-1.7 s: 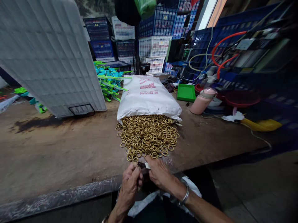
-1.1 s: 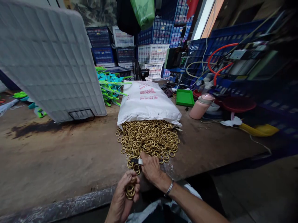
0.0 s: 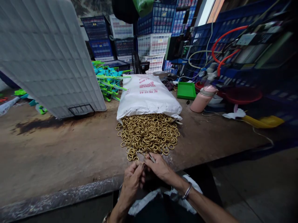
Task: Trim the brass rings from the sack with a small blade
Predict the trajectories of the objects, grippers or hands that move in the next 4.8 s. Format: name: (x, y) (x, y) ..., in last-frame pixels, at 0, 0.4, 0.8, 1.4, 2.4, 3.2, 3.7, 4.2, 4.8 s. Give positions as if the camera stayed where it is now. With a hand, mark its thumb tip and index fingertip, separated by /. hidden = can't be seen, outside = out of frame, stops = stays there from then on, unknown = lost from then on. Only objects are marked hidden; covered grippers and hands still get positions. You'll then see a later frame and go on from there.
small blade with white-wrapped handle: (151, 159) (152, 160) (148, 165) (138, 160) (154, 156) (152, 156) (147, 163) (149, 162) (150, 161)
brass ring: hidden hidden hidden (135, 163) (143, 160) (143, 162) (141, 163) hidden hidden
brass ring: hidden hidden hidden hidden hidden hidden hidden (142, 164) (142, 170)
left hand: (144, 163)/(145, 171) (142, 164)/(143, 169) (144, 167)/(143, 173) (150, 184)/(152, 184) (146, 162)/(148, 164) (143, 162)/(144, 167) (143, 163)/(143, 167) (140, 164)/(142, 169) (141, 166)/(142, 167)
right hand: (144, 159)/(148, 165) (148, 159)/(149, 166) (153, 168)/(147, 164) (140, 161)/(138, 158) (146, 159)/(148, 161) (146, 156)/(147, 163) (152, 168)/(147, 165) unknown

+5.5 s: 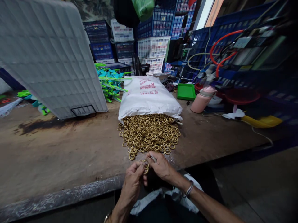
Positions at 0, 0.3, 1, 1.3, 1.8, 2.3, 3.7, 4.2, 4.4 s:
small blade with white-wrapped handle: (153, 159) (153, 161) (154, 157) (149, 166) (148, 165) (142, 165) (151, 159) (147, 166) (147, 163)
brass ring: (146, 168) (144, 168) (140, 164) (140, 163) (140, 163) (132, 179) hidden hidden hidden
left hand: (145, 163)/(145, 169) (144, 164)/(145, 167) (143, 164)/(143, 166) (141, 164)/(141, 167) (141, 166)/(139, 169) (133, 177)/(136, 173) (142, 164)/(144, 171) (142, 164)/(142, 169) (143, 170)/(142, 179)
right hand: (146, 157)/(147, 162) (145, 160)/(144, 161) (148, 157)/(147, 162) (154, 170)/(147, 167) (156, 167)/(149, 162) (146, 168)/(140, 161) (145, 158)/(146, 165) (152, 171)/(145, 170) (153, 168)/(147, 166)

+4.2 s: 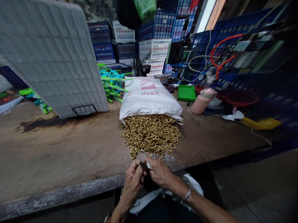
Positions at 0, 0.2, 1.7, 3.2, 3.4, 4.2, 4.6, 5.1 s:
small blade with white-wrapped handle: (148, 165) (147, 163) (148, 155) (146, 161) (146, 161) (148, 159) (137, 156) (147, 149)
handful of brass rings: hidden hidden hidden hidden hidden hidden (124, 177) (129, 171)
left hand: (143, 163)/(143, 168) (144, 168)/(143, 177) (141, 157)/(141, 159) (142, 158)/(142, 163) (142, 161)/(142, 167) (135, 165)/(136, 171) (126, 163)/(128, 161) (131, 159)/(133, 162)
right hand: (153, 171)/(146, 169) (153, 168)/(147, 166) (144, 155)/(146, 161) (151, 165)/(145, 164) (151, 164)/(145, 164) (152, 163)/(147, 162) (143, 159)/(137, 152) (144, 149)/(141, 151)

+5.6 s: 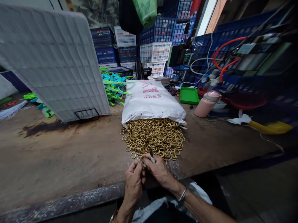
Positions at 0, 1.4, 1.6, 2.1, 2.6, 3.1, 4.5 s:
small blade with white-wrapped handle: (152, 157) (151, 158) (152, 156) (148, 166) (144, 163) (130, 159) (133, 158)
handful of brass rings: hidden hidden hidden (136, 174) (143, 204) (134, 197) (122, 186)
left hand: (142, 161)/(143, 163) (144, 165)/(145, 172) (145, 164)/(145, 170) (145, 165)/(144, 171) (148, 180)/(153, 191) (137, 179)/(141, 178) (124, 169)/(125, 173)
right hand: (143, 159)/(140, 159) (146, 159)/(148, 166) (147, 157)/(149, 166) (155, 172)/(148, 168) (152, 167)/(146, 163) (137, 158)/(134, 156) (139, 162)/(137, 161)

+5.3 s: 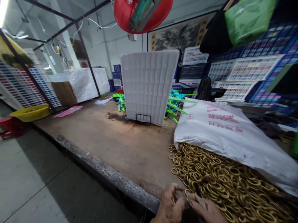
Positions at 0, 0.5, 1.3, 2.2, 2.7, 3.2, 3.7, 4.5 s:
small blade with white-wrapped handle: (200, 199) (203, 202) (211, 208) outside outside outside outside outside
handful of brass rings: (174, 201) (175, 200) hidden hidden outside hidden hidden hidden
left hand: (186, 200)/(185, 193) (186, 198)/(187, 199) (199, 210)/(192, 210) outside outside outside outside outside

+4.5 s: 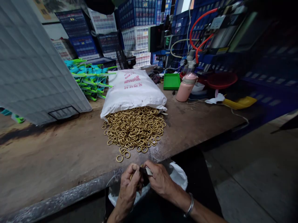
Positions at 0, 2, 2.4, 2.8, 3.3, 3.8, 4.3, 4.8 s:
small blade with white-wrapped handle: (147, 171) (152, 152) (150, 153) (149, 154) (145, 159) (143, 163) (139, 150) (142, 146)
left hand: (140, 169)/(140, 175) (143, 167)/(146, 157) (142, 163)/(145, 161) (143, 163)/(144, 166) (137, 161)/(139, 166) (139, 165)/(141, 172) (134, 163)/(137, 165) (133, 158)/(135, 160)
right hand: (149, 174)/(144, 174) (146, 157)/(144, 157) unknown

